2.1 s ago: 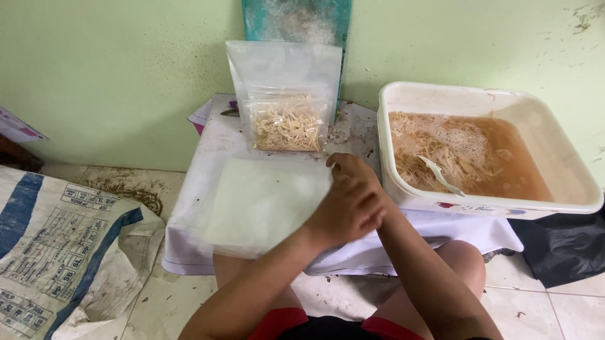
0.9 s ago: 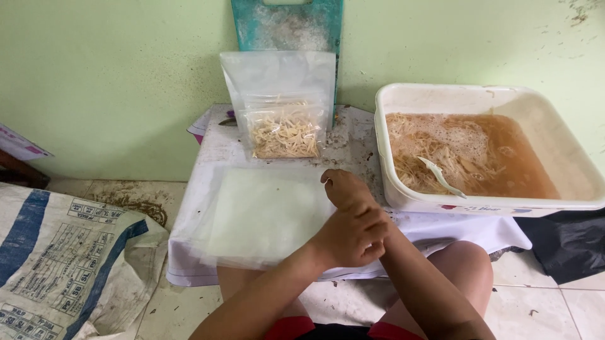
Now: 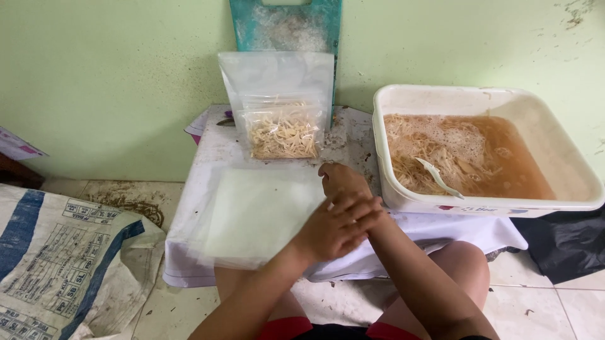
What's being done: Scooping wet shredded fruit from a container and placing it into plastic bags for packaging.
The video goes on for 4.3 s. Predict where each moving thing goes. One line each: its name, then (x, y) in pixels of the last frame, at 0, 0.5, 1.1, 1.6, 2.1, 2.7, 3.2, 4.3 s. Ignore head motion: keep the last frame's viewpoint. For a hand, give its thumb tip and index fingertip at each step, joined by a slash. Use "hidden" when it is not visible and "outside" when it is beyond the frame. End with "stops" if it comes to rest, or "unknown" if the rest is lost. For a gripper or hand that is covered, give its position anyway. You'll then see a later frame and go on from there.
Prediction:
empty clear plastic bag: (267, 216) (267, 216) (270, 213) (269, 190) (302, 205) (332, 219) (345, 233) (361, 228)
left hand: (369, 233)/(383, 209) (335, 232)/(341, 212) (279, 224)/(270, 206) (249, 198)/(244, 180) (283, 221)/(288, 196) (291, 223)/(276, 204) (309, 216)/(307, 213) (291, 197)/(295, 199)
right hand: (329, 177)/(323, 177) (328, 183)/(321, 181) (336, 212)/(330, 207) (355, 227)/(349, 220) (325, 218)/(333, 199) (379, 218)/(368, 216) (382, 244)/(378, 244) (412, 234)/(406, 235)

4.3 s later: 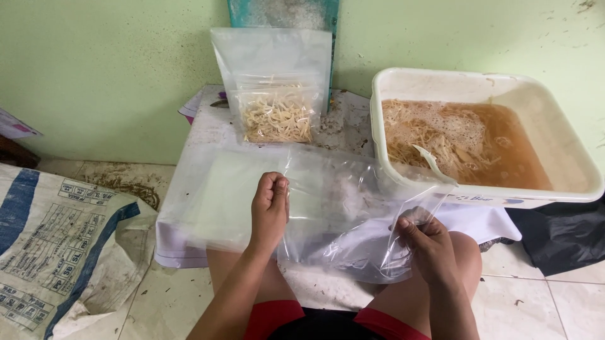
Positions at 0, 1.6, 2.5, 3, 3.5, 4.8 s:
empty clear plastic bag: (354, 215) (327, 191) (357, 175) (327, 175) (361, 189) (323, 201)
left hand: (284, 182)/(288, 185) (294, 186)/(306, 163) (322, 199)/(321, 168) (334, 202)/(333, 179) (343, 204)/(330, 174) (309, 202)/(315, 195)
right hand: (406, 223)/(400, 223) (389, 202)/(351, 202) (348, 201)/(334, 178) (341, 198)/(342, 178) (348, 200)/(343, 191) (342, 204)/(337, 202)

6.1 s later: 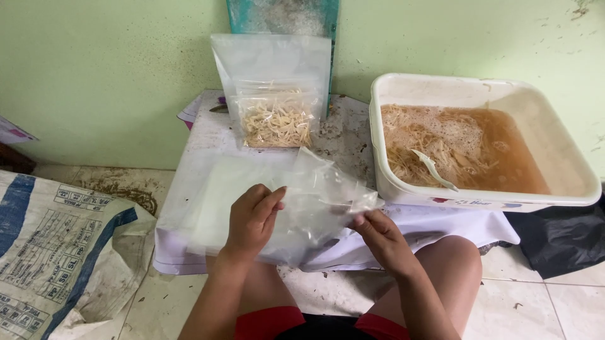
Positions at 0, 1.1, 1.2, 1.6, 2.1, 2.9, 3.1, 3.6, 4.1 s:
empty clear plastic bag: (320, 200) (308, 206) (309, 201) (299, 202) (297, 200) (304, 193) (305, 190) (311, 187) (320, 181)
left hand: (282, 200)/(290, 190) (257, 168)/(254, 176) (255, 165)/(249, 177) (240, 161)/(234, 178) (237, 161)/(243, 180) (253, 161)/(228, 150) (323, 189)/(313, 160) (313, 163)/(318, 154) (304, 147)/(307, 133)
right hand: (369, 219)/(349, 214) (377, 210)/(371, 214) (382, 201)/(374, 204) (377, 195)/(365, 197) (360, 183)/(359, 183) (367, 178)/(361, 177) (350, 170)/(344, 167) (362, 174)/(346, 164) (442, 159)/(448, 149)

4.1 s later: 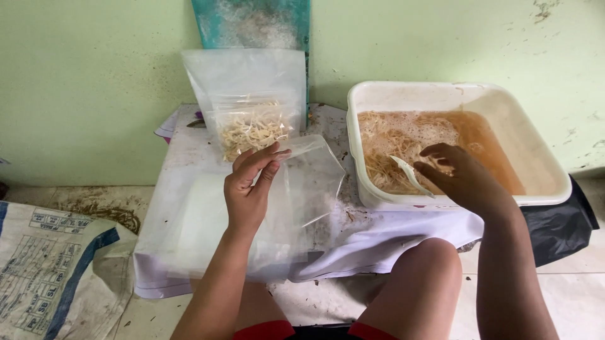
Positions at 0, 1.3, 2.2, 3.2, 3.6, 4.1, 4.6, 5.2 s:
empty clear plastic bag: (298, 198) (370, 158) (368, 154) (358, 156) (365, 162) (361, 156) (362, 157) (357, 158)
white plastic spoon: (409, 175) (537, 200) (480, 140) (542, 183) (533, 194) (490, 155) (475, 128) (449, 120)
left hand: (280, 165)/(281, 150) (365, 133)/(370, 118) (361, 134)/(366, 124) (348, 134)/(353, 126) (355, 139)/(361, 129) (351, 134)/(355, 125) stops
right hand: (420, 167)/(426, 156) (572, 200)/(568, 199) (496, 151)/(501, 143) (572, 174)/(574, 174) (545, 183)/(556, 188) (506, 160)/(513, 157) (491, 142)/(498, 141) (473, 139)/(482, 137)

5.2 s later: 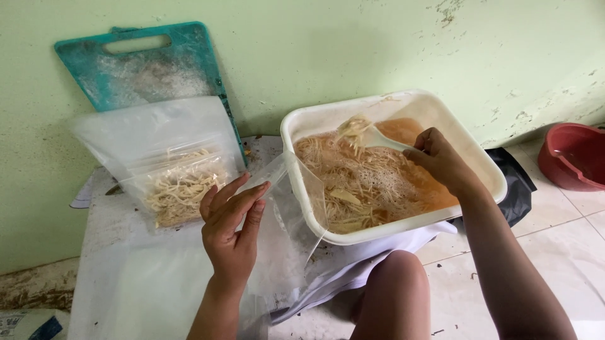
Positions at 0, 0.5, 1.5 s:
empty clear plastic bag: (282, 231) (272, 235) (275, 243)
white plastic spoon: (380, 141) (357, 194) (339, 207)
left hand: (265, 202)/(268, 193) (258, 204)/(261, 191) (257, 215)/(258, 201)
right hand: (407, 153)/(415, 149) (383, 204)/(387, 191) (371, 229)/(373, 225)

